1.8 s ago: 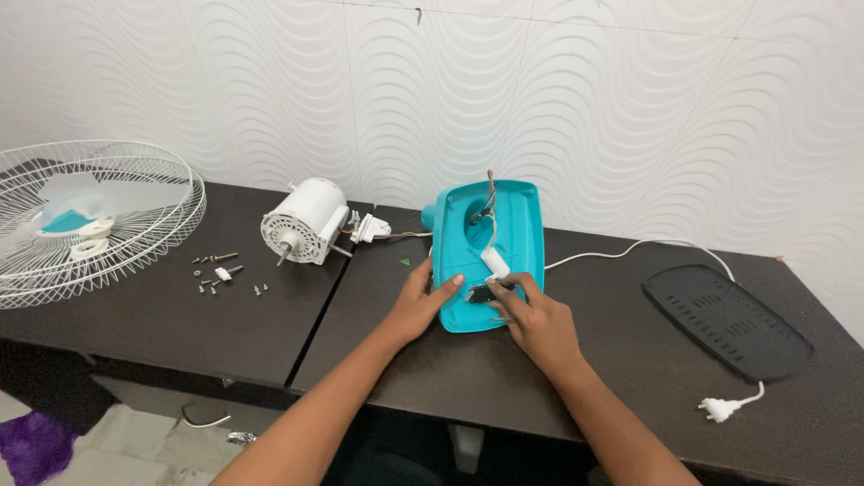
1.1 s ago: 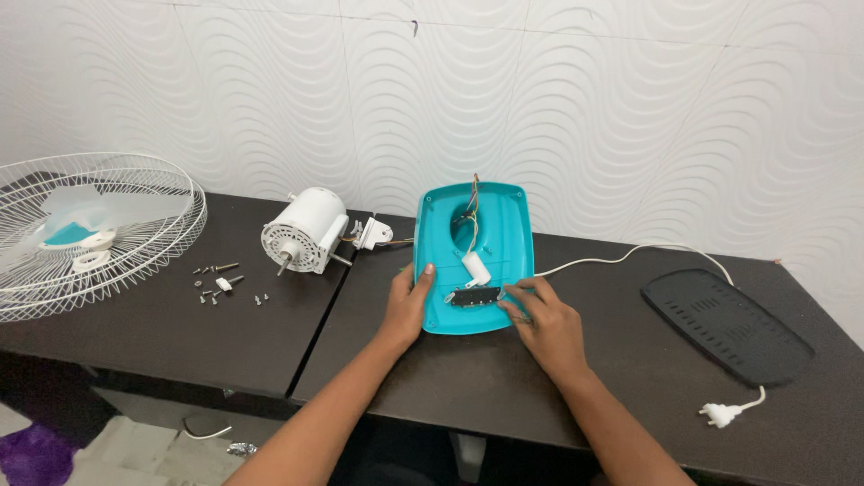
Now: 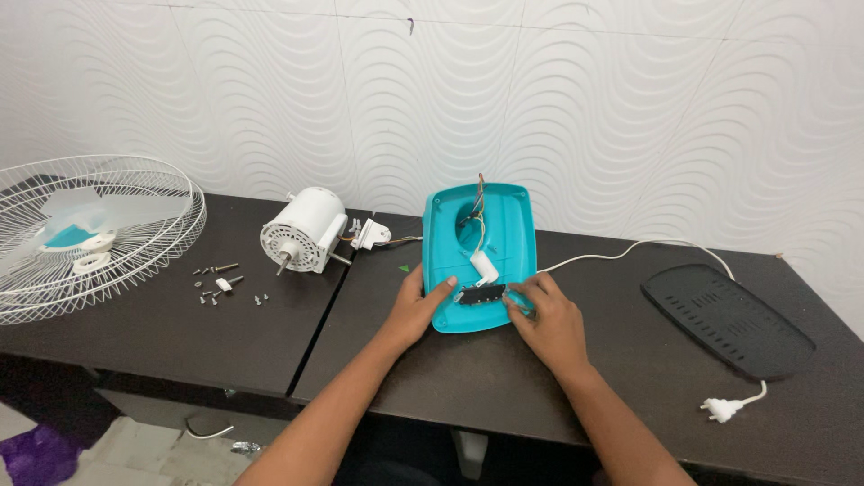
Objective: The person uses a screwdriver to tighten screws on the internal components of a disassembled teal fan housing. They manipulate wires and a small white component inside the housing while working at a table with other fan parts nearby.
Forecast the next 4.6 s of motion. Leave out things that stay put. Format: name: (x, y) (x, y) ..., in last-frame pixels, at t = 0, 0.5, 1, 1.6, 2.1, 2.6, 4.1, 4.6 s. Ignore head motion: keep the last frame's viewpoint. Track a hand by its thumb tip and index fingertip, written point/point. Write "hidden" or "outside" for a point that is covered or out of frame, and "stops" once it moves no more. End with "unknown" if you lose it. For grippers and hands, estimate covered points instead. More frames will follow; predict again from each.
small green screwdriver: (521, 305) (523, 304) (524, 305) (524, 302) (519, 306) (401, 351) (389, 352) (499, 318)
small silver screw: hidden hidden hidden hidden hidden hidden (262, 288) (460, 296)
left hand: (453, 279)/(450, 262) (454, 295)/(450, 254) (456, 297)/(451, 257) (456, 295)/(449, 253) (441, 288)/(427, 256) (291, 304)/(290, 285) (263, 292)/(249, 269) (459, 299)/(445, 245)
right hand: (504, 302)/(511, 288) (505, 301)/(509, 285) (508, 299)/(510, 285) (509, 298)/(509, 282) (505, 300)/(503, 278) (388, 355)/(377, 337) (374, 348)/(364, 328) (463, 304)/(469, 294)

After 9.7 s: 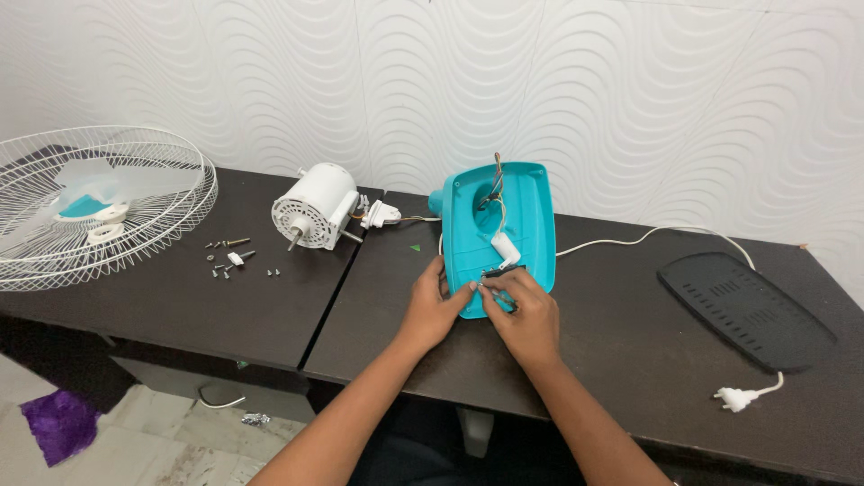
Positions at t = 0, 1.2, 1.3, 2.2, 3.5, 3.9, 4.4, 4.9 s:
small green screwdriver: (505, 300) (517, 287) (526, 287) (521, 291) (514, 296) stops
right hand: (482, 290)/(487, 281) (489, 292)/(516, 267) (516, 286)/(533, 268) (513, 299)/(511, 287) (505, 305)/(507, 291) (503, 300)/(511, 287) (514, 302)/(511, 288) (514, 304)/(510, 290)

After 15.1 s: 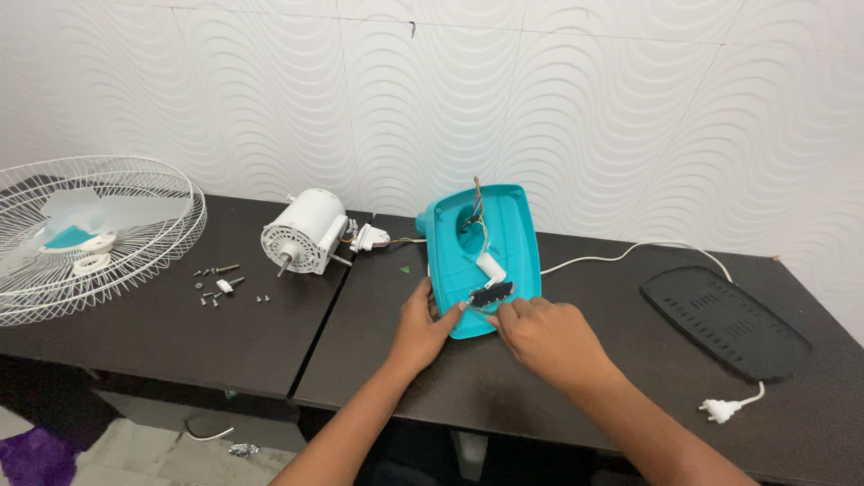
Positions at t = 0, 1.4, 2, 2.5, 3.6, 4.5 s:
right hand: (493, 324)/(519, 329) (509, 328)/(514, 317) (513, 335)/(506, 311) (493, 321)/(515, 331) (513, 338)/(495, 307) (492, 323)/(490, 314)

